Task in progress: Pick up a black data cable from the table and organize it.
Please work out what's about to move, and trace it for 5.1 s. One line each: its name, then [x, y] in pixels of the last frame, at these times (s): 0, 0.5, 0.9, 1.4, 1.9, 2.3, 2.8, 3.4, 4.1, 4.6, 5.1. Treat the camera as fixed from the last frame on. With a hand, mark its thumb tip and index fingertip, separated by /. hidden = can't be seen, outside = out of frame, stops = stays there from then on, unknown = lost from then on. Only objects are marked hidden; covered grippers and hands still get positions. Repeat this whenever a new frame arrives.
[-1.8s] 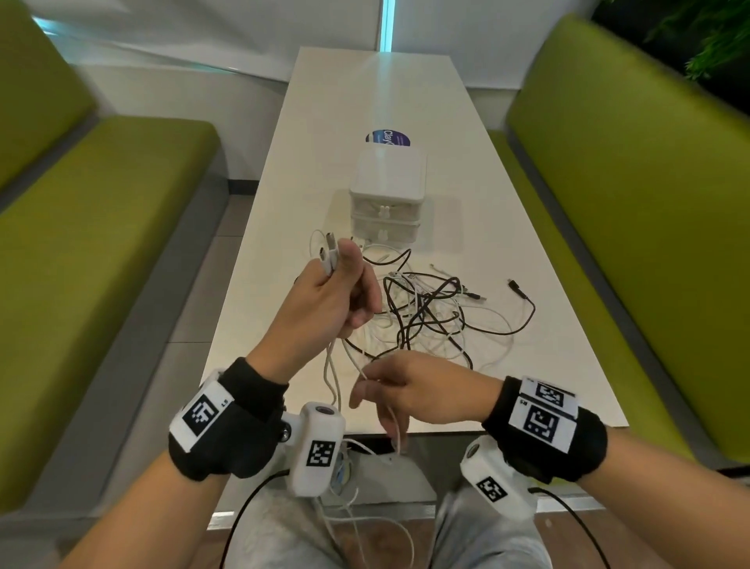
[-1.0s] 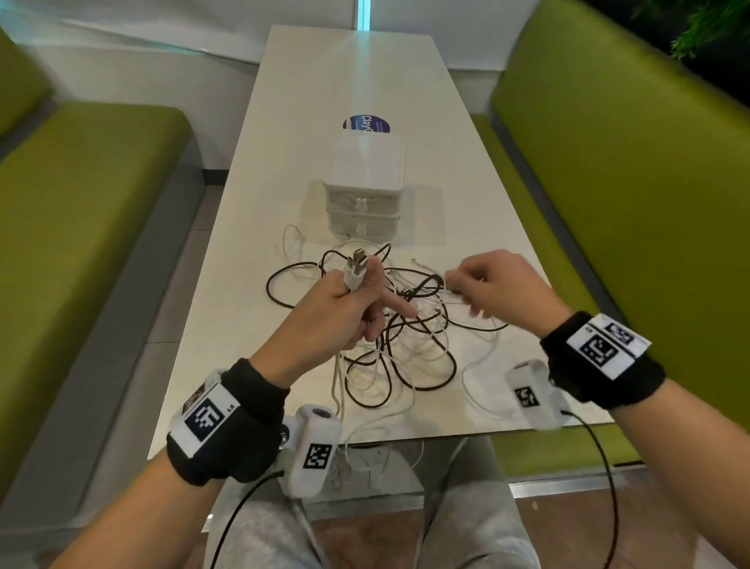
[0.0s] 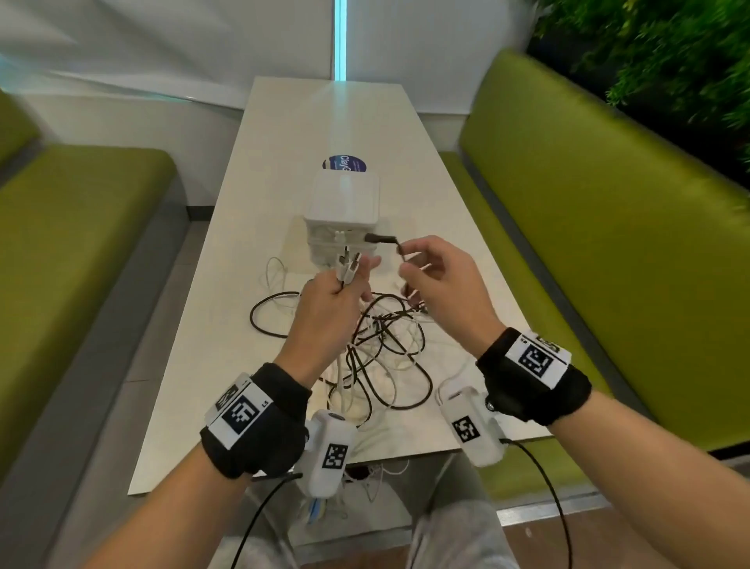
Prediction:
bundle of white data cables: [347, 267] [334, 259] [299, 239] [335, 277] [273, 234] [359, 292] [261, 221] [360, 298] [316, 263] [320, 263] [358, 301]
thin black data cable: [377, 334] [348, 349] [321, 338] [337, 335] [340, 319] [340, 346] [337, 305] [318, 315] [315, 307] [315, 305] [279, 297]
left hand: [361, 249]/[388, 274] [347, 237]/[387, 255] [325, 218]/[338, 264] [349, 267]/[371, 273] [296, 214]/[324, 260] [338, 296]/[364, 257] [284, 205]/[309, 204] [337, 301]/[367, 252] [298, 264]/[325, 220] [323, 250]/[345, 249] [336, 301]/[364, 274]
right hand: [404, 264]/[398, 251] [367, 286]/[348, 271] [363, 308]/[400, 333] [366, 293]/[385, 315] [364, 283]/[388, 309] [356, 293]/[360, 302] [353, 284]/[383, 313] [364, 303]/[359, 303] [353, 297]/[370, 336] [350, 301]/[374, 330] [357, 303]/[368, 331]

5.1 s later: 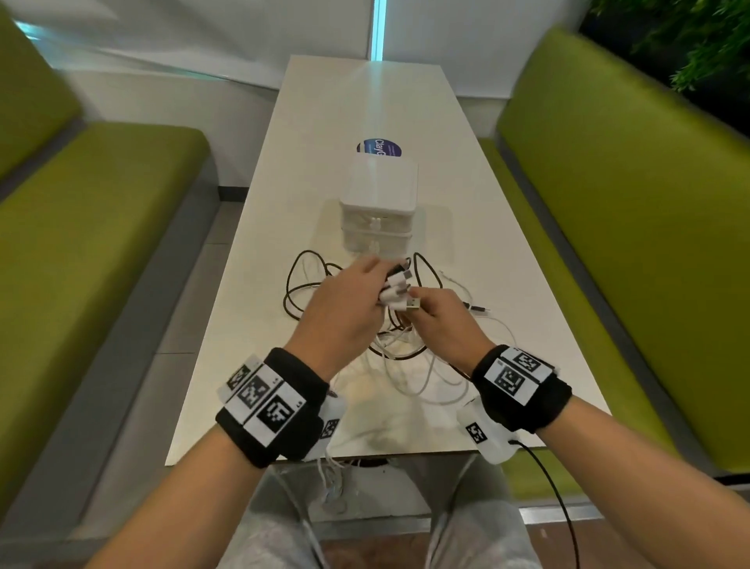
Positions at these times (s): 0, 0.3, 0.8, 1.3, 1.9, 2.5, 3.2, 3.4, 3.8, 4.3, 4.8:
bundle of white data cables: [397, 292] [363, 265] [351, 264] [353, 264] [333, 257] [384, 340] [335, 275] [305, 265] [265, 262] [239, 249] [242, 249]
thin black data cable: [334, 287] [373, 306] [376, 268] [349, 292] [355, 296] [352, 312] [377, 385] [367, 378] [334, 381] [327, 381] [307, 376]
left hand: [375, 292]/[405, 265] [381, 254]/[378, 289] [332, 263]/[333, 193] [336, 267]/[353, 258] [319, 253]/[339, 254] [402, 353]/[412, 377] [371, 278]/[394, 318] [349, 267]/[370, 309] [315, 261]/[334, 307] [288, 245]/[310, 288] [293, 240]/[314, 283]
right hand: [395, 294]/[403, 324] [395, 284]/[411, 317] [386, 284]/[393, 313] [393, 278]/[408, 294] [379, 295]/[379, 322] [417, 387]/[402, 400] [359, 351]/[346, 322] [337, 369]/[339, 361] [359, 418]/[365, 429] [382, 357]/[388, 381] [382, 400]/[389, 418]

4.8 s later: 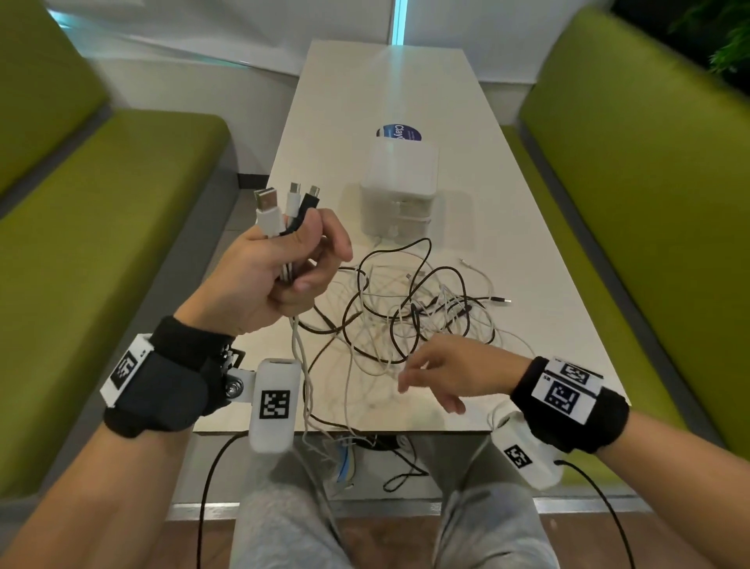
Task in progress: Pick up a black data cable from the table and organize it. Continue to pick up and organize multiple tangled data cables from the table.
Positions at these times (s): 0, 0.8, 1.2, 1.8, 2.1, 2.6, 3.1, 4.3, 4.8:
bundle of white data cables: [275, 217] [285, 229] [292, 233] [367, 249] [369, 244] [287, 203] [353, 254] [276, 211] [398, 285]
thin black data cable: [334, 340] [308, 352] [314, 353] [339, 353] [355, 366] [365, 366] [342, 360] [364, 344] [357, 356]
thick black data cable: [428, 311] [428, 311] [403, 292] [400, 324] [422, 331] [402, 323] [392, 304] [406, 241] [431, 291]
left hand: [323, 210]/[341, 253] [321, 217]/[359, 277] [325, 219]/[356, 270] [380, 241]/[396, 239] [382, 242]/[395, 252] [320, 166]/[353, 223] [372, 254]/[388, 255] [319, 193]/[317, 231] [379, 289]/[414, 277]
right hand: [400, 376]/[406, 394] [335, 324]/[330, 330] [336, 313]/[334, 309] [390, 231]/[395, 262] [415, 240]/[391, 229] [330, 280]/[332, 293] [371, 292]/[418, 299] [399, 272]/[444, 295] [385, 292]/[413, 318]

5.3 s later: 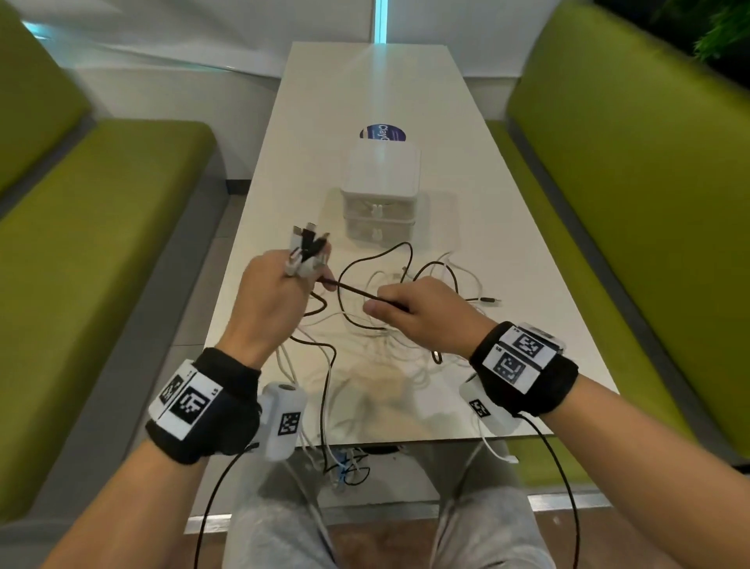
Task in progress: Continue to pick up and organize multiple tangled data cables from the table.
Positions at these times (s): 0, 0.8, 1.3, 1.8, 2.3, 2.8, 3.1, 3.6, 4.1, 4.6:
bundle of white data cables: [305, 258] [333, 293] [330, 294] [342, 318] [307, 302] [356, 323] [336, 306] [356, 318] [299, 287] [337, 304]
thin black data cable: [330, 364] [321, 373] [315, 371] [301, 397] [302, 379] [302, 410] [301, 398] [303, 413] [306, 376] [303, 403]
thick black data cable: [363, 294] [373, 290] [370, 299] [371, 317] [360, 299] [276, 279] [366, 310] [378, 315] [359, 296] [368, 307]
left hand: [325, 239]/[335, 285] [311, 293]/[345, 255] [311, 296]/[322, 300] [318, 319]/[346, 304] [297, 301]/[312, 308] [334, 325]/[358, 313] [319, 311]/[334, 310] [340, 320]/[368, 296] [296, 290]/[321, 293] [332, 304]/[353, 285]
right hand: [366, 303]/[403, 320] [377, 307]/[394, 322] [385, 308]/[398, 320] [384, 319]/[397, 330] [384, 307]/[403, 321] [379, 322]/[396, 334] [387, 321]/[405, 332] [389, 319]/[402, 331] [392, 310]/[410, 325] [397, 320]/[405, 332]

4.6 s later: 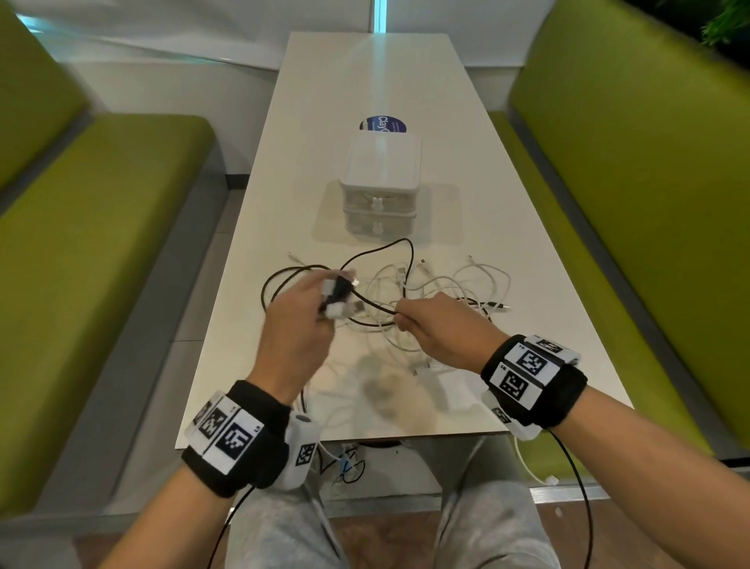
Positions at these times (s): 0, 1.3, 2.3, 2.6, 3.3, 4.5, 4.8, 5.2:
bundle of white data cables: [337, 299] [292, 287] [382, 299] [347, 289] [326, 293] [310, 275] [325, 289] [298, 273]
thin black data cable: [304, 399] [336, 366] [351, 370] [342, 368] [338, 368] stops
thick black data cable: [369, 302] [365, 295] [308, 281] [374, 300] [364, 295] [365, 289] [368, 288] [357, 288]
tangle of thin white cables: [422, 293] [406, 300] [419, 306] [408, 305] [392, 306] [383, 298] [382, 300] [383, 304]
left hand: [332, 299]/[353, 280] [297, 291]/[321, 288] [365, 302]/[369, 309] [331, 295]/[339, 305] [311, 300]/[315, 308] [320, 277]/[325, 279] [331, 291]/[341, 289] [308, 275]/[323, 275]
right hand: [398, 315]/[407, 327] [406, 317]/[404, 308] [394, 311]/[394, 301] [382, 312]/[385, 302] [412, 288]/[407, 287] [414, 295]/[407, 293] [388, 268]/[387, 264] [380, 306]/[383, 303]

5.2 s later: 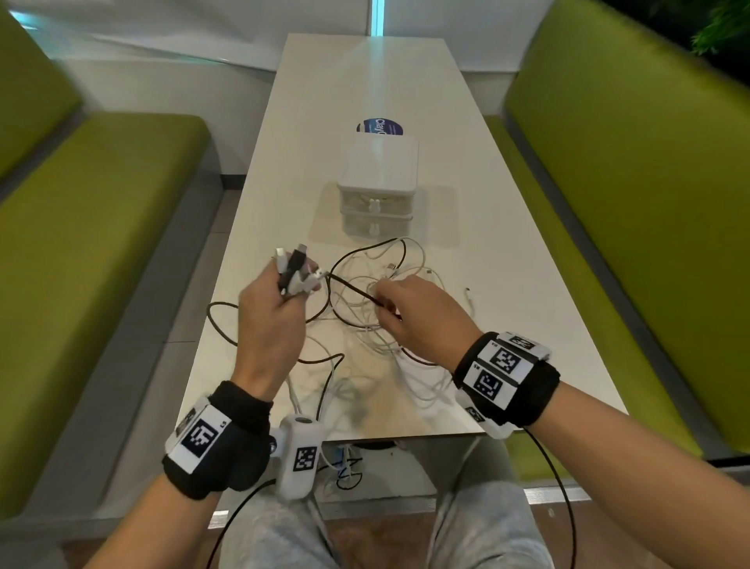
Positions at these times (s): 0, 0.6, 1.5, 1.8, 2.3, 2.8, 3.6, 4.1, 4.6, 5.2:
bundle of white data cables: [296, 273] [244, 261] [334, 348] [358, 360] [331, 319] [254, 307] [242, 305] [266, 279] [312, 295] [334, 291]
thin black data cable: [333, 367] [315, 363] [319, 416] [319, 420] [329, 406] [331, 428] [310, 424] [315, 427] [299, 474] [298, 472]
thick black data cable: [355, 289] [348, 211] [361, 415] [397, 411] [386, 400] [362, 418] [359, 372] [347, 414] [344, 420] [342, 430]
left hand: [306, 275]/[322, 275] [260, 260]/[274, 252] [342, 375]/[351, 380] [365, 370]/[363, 384] [344, 328]/[347, 356] [296, 308]/[301, 362] [280, 310]/[278, 358] [311, 288]/[302, 336] [361, 312]/[352, 363] [396, 313]/[382, 373]
right hand: [378, 306]/[380, 303] [387, 296]/[391, 301] [413, 414]/[367, 419] [368, 357]/[367, 393] [399, 409]/[395, 413] [317, 368]/[313, 346] [376, 379]/[402, 384] [358, 413]/[362, 421] [351, 389]/[339, 369] [352, 471]/[334, 459]

